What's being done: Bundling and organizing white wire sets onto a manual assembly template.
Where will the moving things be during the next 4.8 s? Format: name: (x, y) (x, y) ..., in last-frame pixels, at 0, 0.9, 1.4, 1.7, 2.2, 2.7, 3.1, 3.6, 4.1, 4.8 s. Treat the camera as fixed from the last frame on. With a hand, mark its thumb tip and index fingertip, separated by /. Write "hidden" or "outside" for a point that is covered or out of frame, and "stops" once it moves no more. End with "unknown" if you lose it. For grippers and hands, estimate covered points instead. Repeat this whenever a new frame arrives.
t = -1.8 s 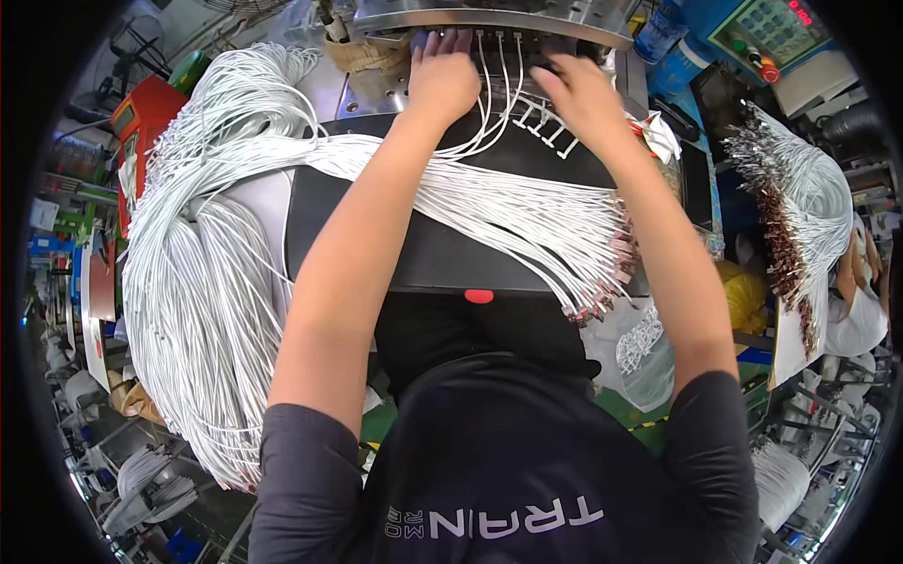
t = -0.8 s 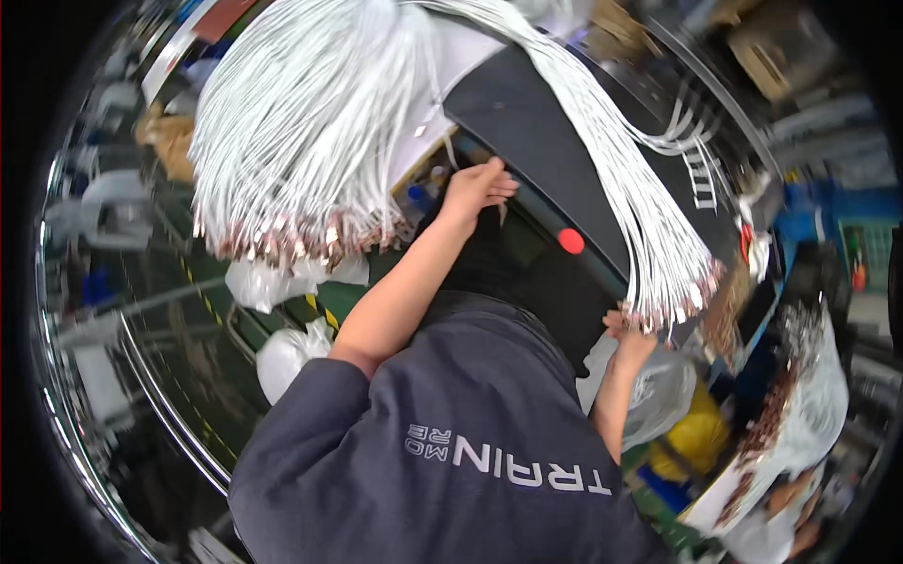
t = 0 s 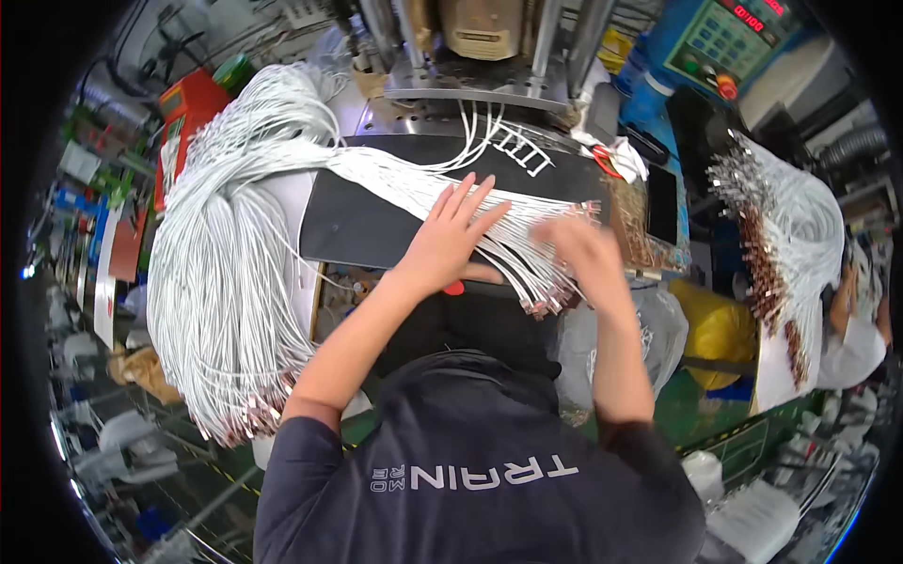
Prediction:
set of four white cables: hidden (487, 166) (471, 164) (498, 183) (488, 155) (488, 149) (481, 249) (480, 179) (482, 193) (478, 203)
metal connector jig bar: (529, 131) (529, 131) (529, 131) (529, 131) (529, 131) (529, 131) (529, 131) (529, 131) (521, 143) (517, 148)
left hand: (499, 264)/(498, 206) (443, 196)/(444, 185) (428, 165)/(421, 168) (482, 183)/(471, 183) (461, 162)/(457, 164) (463, 149)/(453, 151) (518, 230)/(525, 254) (505, 136)/(516, 144) (507, 161)/(511, 167) (513, 171)/(515, 180)
right hand: (556, 235)/(538, 236) (646, 254)/(653, 238) (523, 179)/(520, 158) (548, 193)/(551, 178) (531, 183)/(525, 168) (535, 174)/(531, 162) (527, 194)/(520, 166) (530, 189)/(535, 185) (550, 164)/(545, 144) (535, 159)/(525, 154)

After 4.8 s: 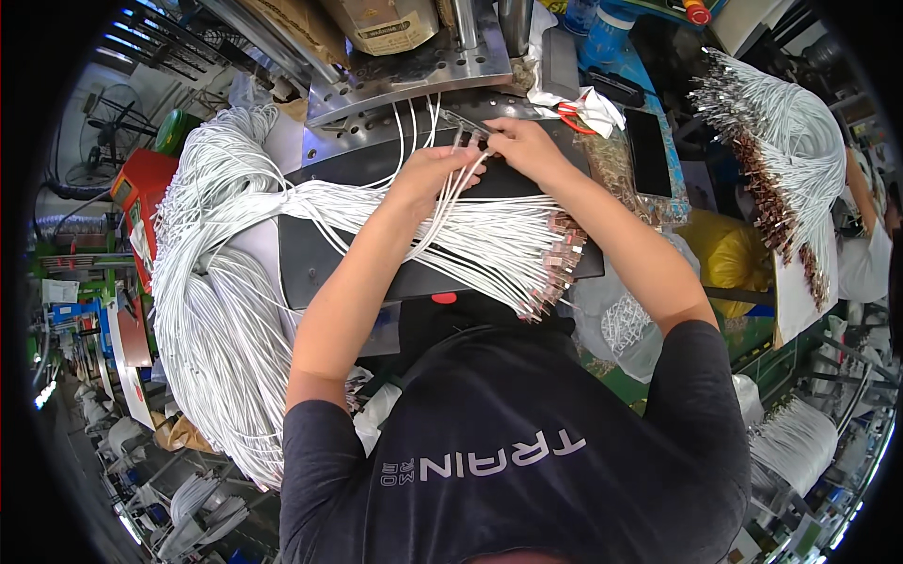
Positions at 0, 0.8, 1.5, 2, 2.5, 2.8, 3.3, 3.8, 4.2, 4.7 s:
set of four white cables: (418, 127) (418, 127) (418, 127) (418, 127) (418, 127) (418, 127) (418, 127) (418, 127) (407, 110) (181, 145)
set of four white cables: (449, 195) (454, 199) (454, 194) (456, 199) (459, 200) (460, 200) (460, 201) (462, 207) stops
metal connector jig bar: (473, 125) (481, 135) (484, 135) (482, 139) (483, 141) (484, 141) (483, 142) (477, 148) (486, 158) (486, 158)
left hand: (474, 153)/(480, 160) (461, 150)/(465, 167) (450, 154)/(449, 174) (458, 163)/(450, 184) (460, 168)/(447, 190) (462, 168)/(447, 189) (462, 169)/(446, 191) (454, 167)/(436, 187) (446, 97)/(428, 99) (165, 118)/(166, 119)
right hand: (495, 131)/(484, 127) (492, 151)/(494, 145) (492, 152)/(492, 145) (492, 160)/(494, 148) (495, 163)/(497, 147) (496, 168)/(496, 152) (491, 165)/(496, 152) (497, 165)/(500, 154) (453, 40)/(465, 37) (446, 49)/(455, 31)

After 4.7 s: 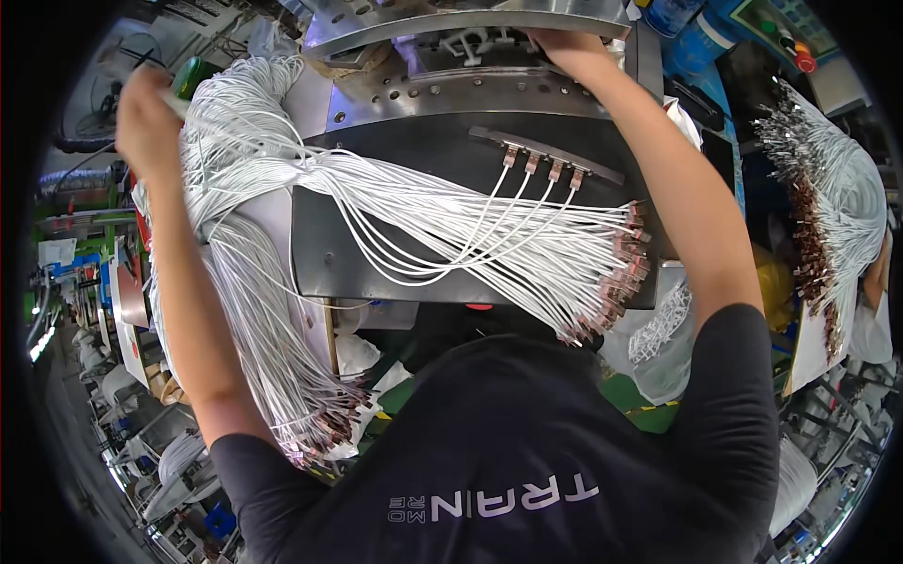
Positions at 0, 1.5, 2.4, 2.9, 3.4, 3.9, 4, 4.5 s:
set of four white cables: (519, 211) (476, 102) stops
white plastic molding runner: (483, 42) (550, 147) (550, 147) (550, 147) (550, 147) (550, 147) (550, 147) (587, 170)
left hand: (161, 71)/(165, 71) (482, 47)/(473, 54) (445, 149)/(442, 139) (374, 303)/(379, 300) (361, 304)/(367, 297) (406, 323)/(414, 331) (337, 354)/(336, 343) (592, 521)/(620, 504)
right hand: (518, 19)/(530, 0) (498, 42)/(487, 16) (641, 121)/(638, 98) (595, 322)/(595, 316) (589, 326)/(595, 298) (641, 313)/(634, 318) (696, 259)/(678, 257) (624, 171)/(613, 164)

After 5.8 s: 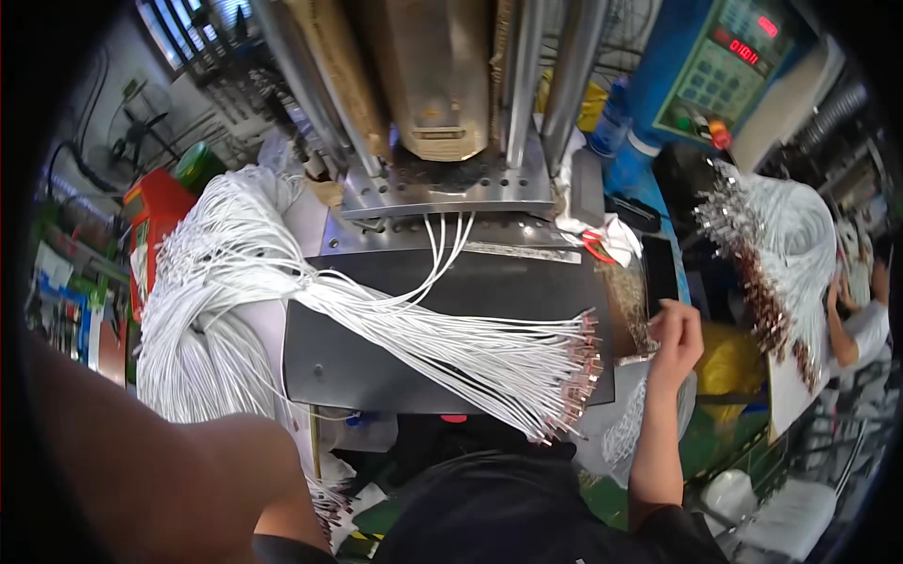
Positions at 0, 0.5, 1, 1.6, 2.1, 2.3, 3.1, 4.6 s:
set of four white cables: hidden (372, 242) (366, 232) (468, 308) (472, 283) (478, 299) (486, 300) (484, 322)
metal connector jig bar: (522, 252) (522, 252) (522, 252) (522, 252) (522, 252) (522, 252) hidden (496, 248)
left hand: outside (475, 338)/(480, 311) (369, 233)/(368, 231) (433, 300)/(425, 297) (421, 297)/(411, 287) (416, 291)/(409, 280) (448, 289)/(434, 277) (505, 287)/(504, 290)
right hand: (669, 317)/(662, 307) (428, 254)/(417, 224) (515, 283)/(502, 254) (557, 293)/(550, 266) (548, 283)/(550, 270) (548, 299)/(552, 290) (522, 294)/(528, 272) (519, 254)/(503, 253)

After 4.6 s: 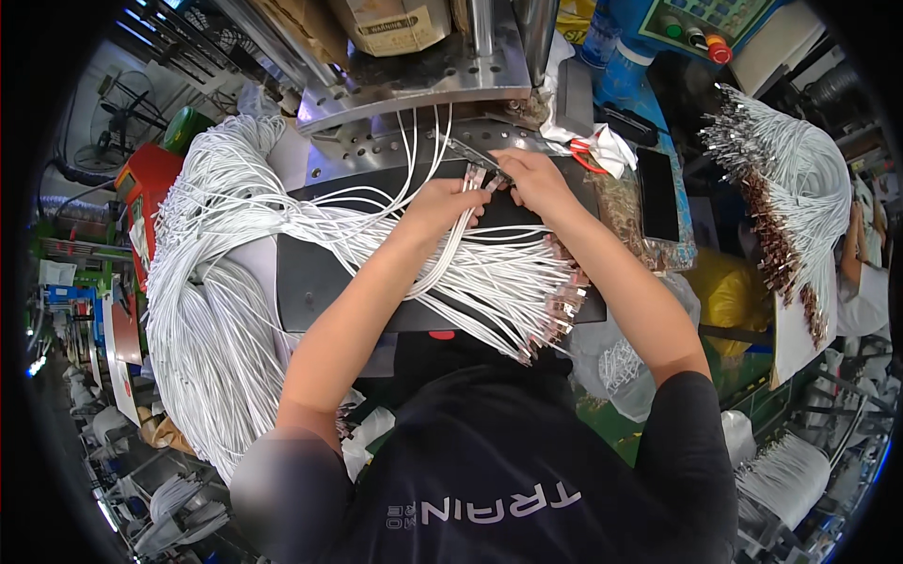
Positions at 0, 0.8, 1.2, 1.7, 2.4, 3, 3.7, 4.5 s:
set of four white cables: (459, 228) (457, 232) (451, 231) (457, 228) (462, 230) (476, 238) (470, 239) (457, 213)
metal connector jig bar: hidden hidden hidden hidden hidden hidden (515, 145) (497, 141)
metal connector jig bar: (477, 157) (477, 161) (480, 159) (477, 167) (497, 165) (490, 184) (477, 186) (455, 167)
left hand: (488, 196)/(488, 199) (488, 199)/(487, 204) (474, 187)/(478, 195) (476, 183)/(480, 194) (461, 183)/(466, 198) (461, 198)/(441, 204) (395, 180)/(385, 172) (477, 257)/(468, 246)
right hand: (502, 162)/(487, 163) (504, 163)/(489, 165) (498, 176)/(494, 169) (490, 182)/(490, 175) (504, 187)/(511, 180) (508, 196)/(517, 187) (456, 51)/(465, 49) (518, 178)/(520, 167)

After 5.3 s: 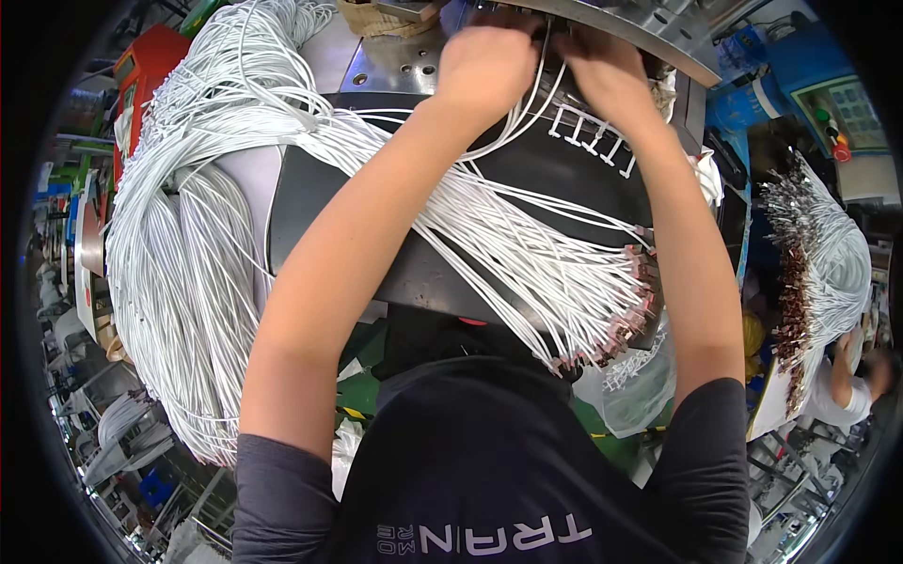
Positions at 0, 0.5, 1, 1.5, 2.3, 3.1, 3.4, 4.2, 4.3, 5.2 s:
set of four white cables: hidden hidden hidden hidden hidden (375, 90) (379, 80) (492, 97) (488, 116) (545, 271)
left hand: (538, 45)/(525, 28) (510, 55)/(500, 40) (383, 335)/(406, 356) (332, 298)/(330, 289) (428, 338)/(410, 316) (452, 148)/(421, 102) (422, 131)/(405, 122) (403, 104)/(387, 119) (406, 127)/(389, 138) (575, 274)/(563, 298)
right hand: (573, 32)/(573, 26) (554, 46)/(580, 25) (716, 323)/(700, 332) (555, 351)/(563, 340) (653, 329)/(637, 346) (676, 352)/(670, 351) (709, 337)/(706, 328) (556, 151)/(562, 138) (560, 147)/(568, 133) (595, 232)/(580, 206)

